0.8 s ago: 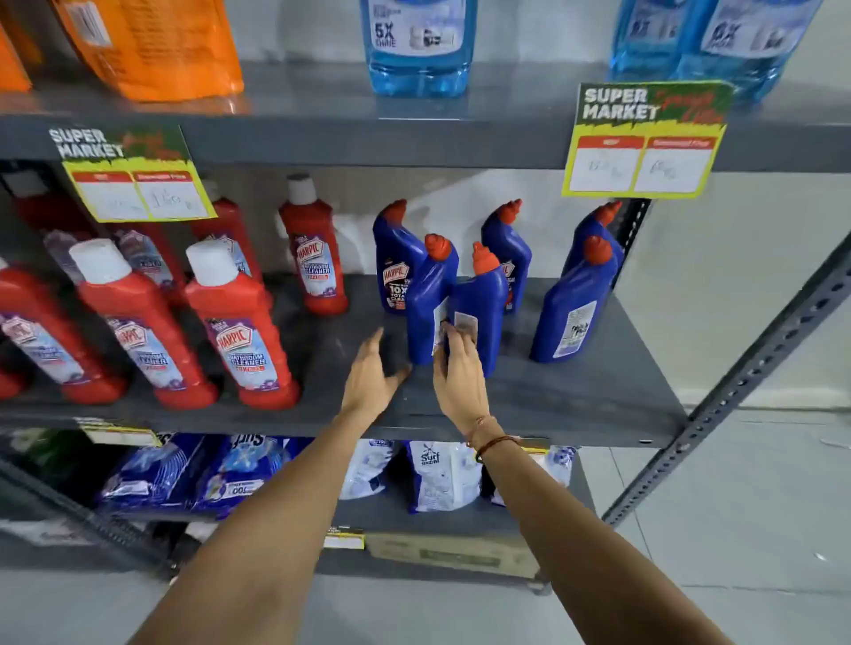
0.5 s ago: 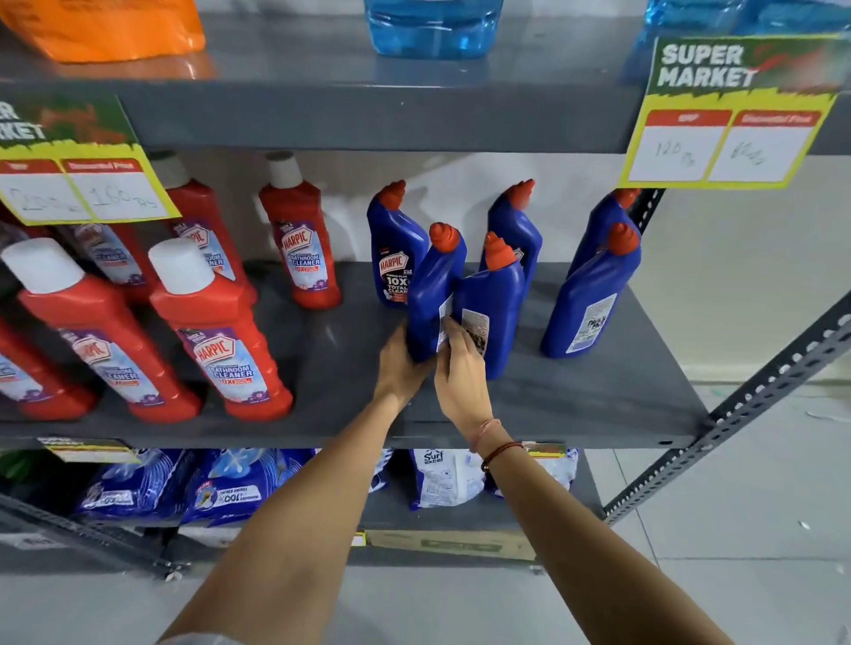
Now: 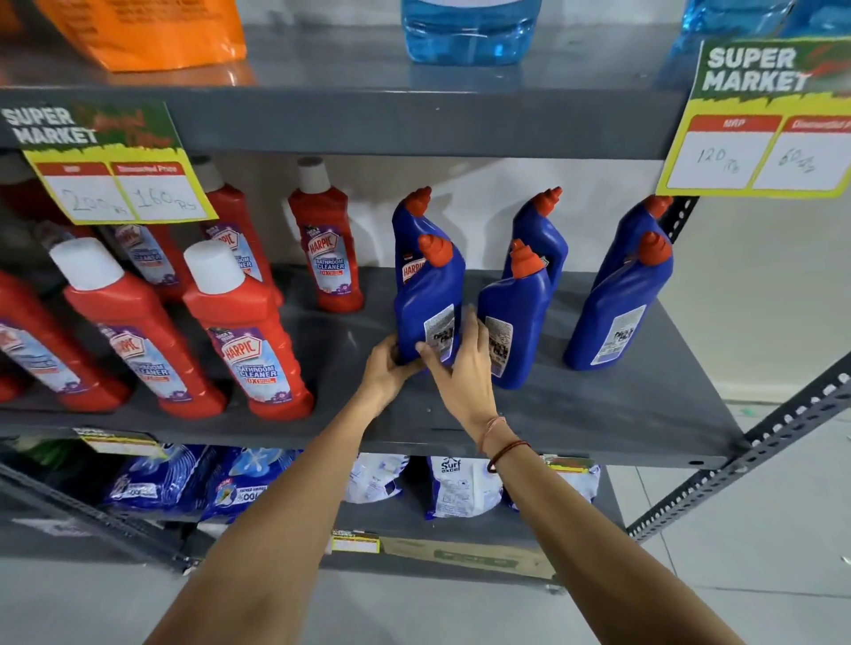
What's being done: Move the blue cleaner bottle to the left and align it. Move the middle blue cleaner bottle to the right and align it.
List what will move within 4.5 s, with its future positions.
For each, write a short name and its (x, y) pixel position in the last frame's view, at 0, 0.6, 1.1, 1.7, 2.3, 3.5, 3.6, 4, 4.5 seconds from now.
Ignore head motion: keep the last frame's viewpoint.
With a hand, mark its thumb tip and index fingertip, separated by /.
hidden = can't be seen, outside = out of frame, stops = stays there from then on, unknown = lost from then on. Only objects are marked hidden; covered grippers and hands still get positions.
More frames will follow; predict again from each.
blue Harpic bottle with red cap: (429, 306) (417, 298) (406, 305) (404, 312) stops
blue Harpic bottle with red cap: (513, 319) (513, 319) (513, 319) (513, 319) (513, 317) (533, 307) (531, 316) (534, 313) (532, 322)
left hand: (428, 361)/(422, 341) (434, 366)/(402, 338) (426, 378)/(419, 353) (390, 351)/(400, 341) (480, 388)/(474, 366) (491, 344)/(508, 347) (490, 349)/(508, 351) (508, 369)/(505, 357) (614, 394)/(589, 350)
right hand: (420, 343)/(465, 308) (396, 292)/(439, 271) (379, 329)/(413, 278) (381, 319)/(433, 294) (485, 328)/(532, 294) (493, 336)/(559, 304) (490, 341)/(556, 312) (497, 336)/(568, 312) (631, 318)/(687, 281)

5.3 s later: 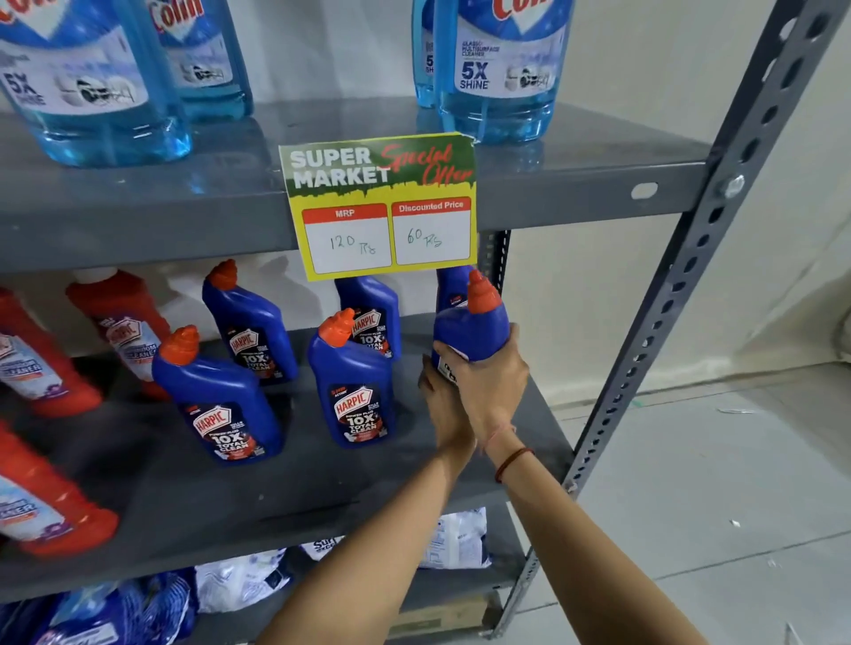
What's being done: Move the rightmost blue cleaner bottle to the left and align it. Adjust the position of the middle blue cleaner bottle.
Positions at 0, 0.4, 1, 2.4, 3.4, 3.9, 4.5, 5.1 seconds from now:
blue Harpic bottle with red cap: (351, 383) (351, 383) (351, 383) (351, 383) (356, 379) (380, 411) (380, 417) (384, 420)
blue Harpic bottle with red cap: (472, 336) (481, 347) (491, 350) (503, 401) stops
left hand: (445, 376)/(451, 367) (495, 405)/(479, 371) (484, 412)/(474, 397) (492, 464)/(472, 453) (348, 440)/(335, 421) (364, 485)/(350, 451) (362, 486)/(347, 451) (204, 459)/(188, 440)
right hand: (439, 341)/(482, 332) (456, 367)/(493, 318) (467, 357)/(513, 325) (526, 434)/(524, 421) (373, 422)/(392, 396) (398, 472)/(414, 431) (395, 479)/(415, 443) (258, 462)/(278, 441)

